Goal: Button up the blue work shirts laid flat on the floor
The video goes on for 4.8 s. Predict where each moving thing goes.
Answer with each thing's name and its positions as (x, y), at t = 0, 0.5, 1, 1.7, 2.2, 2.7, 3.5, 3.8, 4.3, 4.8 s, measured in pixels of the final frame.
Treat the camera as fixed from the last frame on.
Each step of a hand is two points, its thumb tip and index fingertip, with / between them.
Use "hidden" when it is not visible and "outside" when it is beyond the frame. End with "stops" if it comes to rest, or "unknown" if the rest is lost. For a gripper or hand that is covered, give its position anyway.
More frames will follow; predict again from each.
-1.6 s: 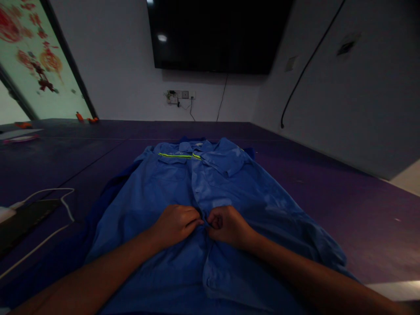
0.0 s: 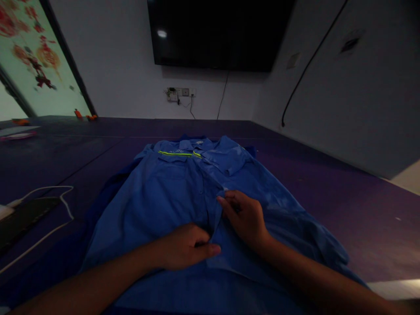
left hand: (223, 252)/(198, 259) (213, 217)/(197, 230) (205, 216)/(197, 225) (207, 223)/(198, 228) stops
right hand: (219, 199)/(220, 204) (207, 201)/(214, 205) (203, 234)/(210, 222) (205, 236)/(209, 233) (207, 231)/(214, 237) (208, 231)/(217, 239) (206, 230)/(213, 235) stops

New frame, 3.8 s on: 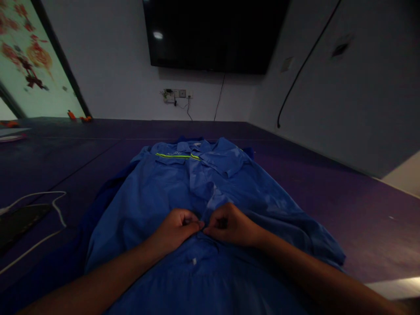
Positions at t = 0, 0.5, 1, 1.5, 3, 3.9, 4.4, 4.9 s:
light blue work shirt with neon stripe: (200, 214) (200, 214) (199, 214) (200, 213) (198, 207) (193, 197) stops
left hand: (204, 224)/(200, 231) (205, 224)/(201, 231) (207, 224)/(200, 232) (214, 252)/(212, 252) (194, 179)/(190, 172) (196, 161)/(193, 159) (200, 163)/(199, 160) (197, 160)/(200, 157)
right hand: (205, 234)/(214, 239) (204, 235)/(212, 237) (204, 236)/(212, 237) (207, 219)/(206, 226) (196, 181)/(196, 169) (194, 155)/(198, 157) (201, 158)/(198, 157) (201, 158)/(198, 155)

